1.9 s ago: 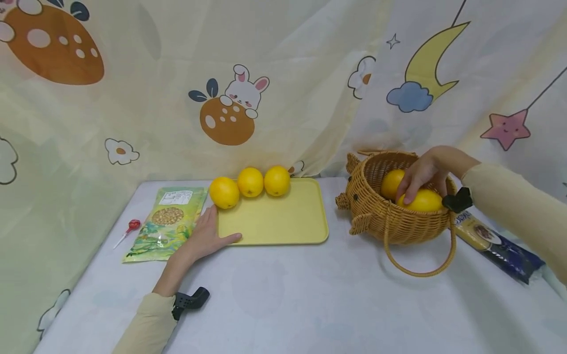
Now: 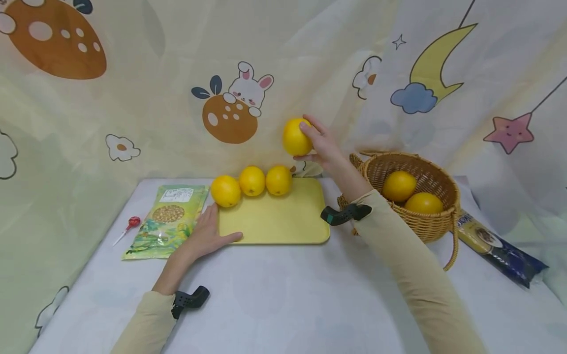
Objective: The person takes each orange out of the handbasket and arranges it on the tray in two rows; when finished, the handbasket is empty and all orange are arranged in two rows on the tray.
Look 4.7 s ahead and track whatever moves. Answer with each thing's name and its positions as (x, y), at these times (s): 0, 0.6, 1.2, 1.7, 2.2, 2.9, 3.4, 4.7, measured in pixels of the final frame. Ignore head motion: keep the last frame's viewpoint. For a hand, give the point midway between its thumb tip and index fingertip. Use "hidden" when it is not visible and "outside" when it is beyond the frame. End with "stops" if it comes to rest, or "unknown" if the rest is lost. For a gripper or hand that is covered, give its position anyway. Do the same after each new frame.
orange: (299, 137) (291, 161) (305, 177) stops
right hand: (303, 118) (299, 145) (304, 165) (306, 169) (299, 184) (343, 187) (391, 171) (384, 184)

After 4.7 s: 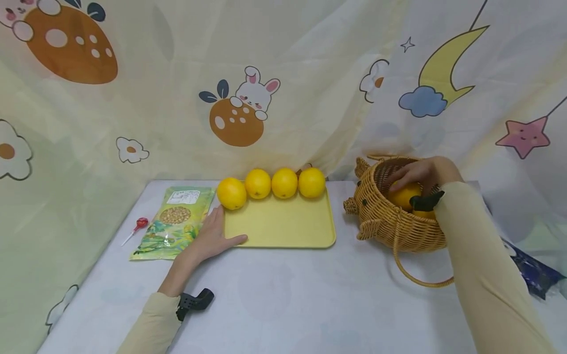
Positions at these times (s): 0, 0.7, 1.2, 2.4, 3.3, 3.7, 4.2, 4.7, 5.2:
orange: (406, 195) (402, 192) (401, 192) (388, 155) (322, 183) (302, 195) (265, 206) (248, 206) (240, 212)
right hand: (392, 187) (394, 184) (392, 184) (395, 144) (323, 176) (297, 191) (262, 203) (242, 206) (239, 212)

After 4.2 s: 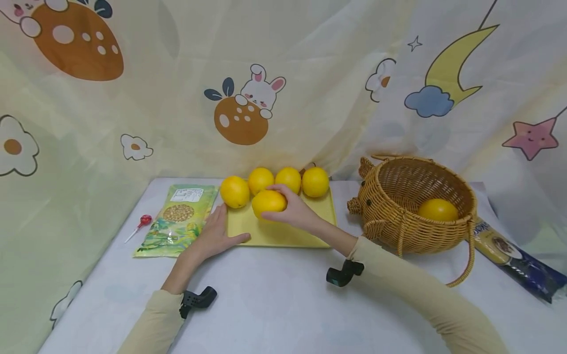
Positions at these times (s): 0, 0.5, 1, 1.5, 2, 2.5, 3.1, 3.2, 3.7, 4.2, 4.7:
orange: (268, 205) (251, 205) (244, 211) (239, 206) (236, 204) (249, 205) (254, 207) stops
right hand: (266, 202) (246, 205) (242, 211) (238, 206) (233, 204) (254, 210) (339, 221) (345, 219) (378, 182) (413, 180) (414, 191)

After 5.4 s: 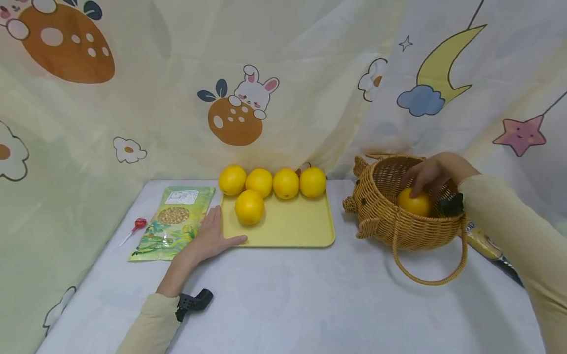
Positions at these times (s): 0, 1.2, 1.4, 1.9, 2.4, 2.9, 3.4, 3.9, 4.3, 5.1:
orange: (414, 202) (403, 202) (404, 202) (406, 184) (389, 161) (337, 162) (310, 173) (295, 184) (286, 188) (277, 201)
right hand: (409, 193) (393, 190) (393, 191) (400, 170) (392, 144) (341, 151) (311, 168) (289, 182) (282, 187) (272, 194)

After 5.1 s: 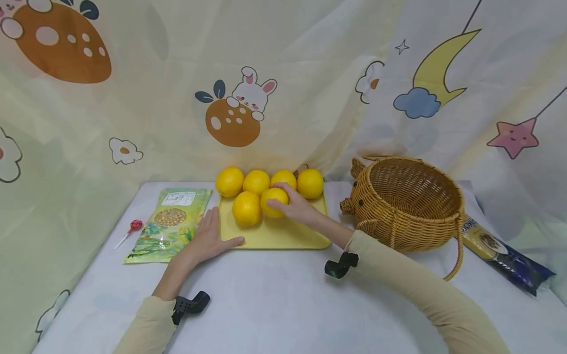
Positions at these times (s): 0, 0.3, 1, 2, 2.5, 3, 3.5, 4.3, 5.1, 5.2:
orange: (247, 209) (241, 208) (229, 207) (233, 205) stops
orange: (275, 203) (267, 210) (255, 211) (261, 208) stops
right hand: (270, 195) (262, 212) (252, 213) (259, 207) (291, 228) (343, 226) (388, 174) (375, 199) unknown

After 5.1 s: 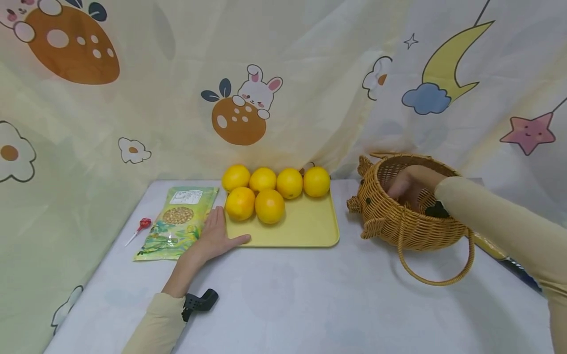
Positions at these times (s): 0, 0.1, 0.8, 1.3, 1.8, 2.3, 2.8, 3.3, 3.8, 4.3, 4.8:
orange: hidden hidden (403, 202) (401, 162) (354, 165) (324, 177) (309, 181) (299, 193) (296, 204) (292, 207) hidden

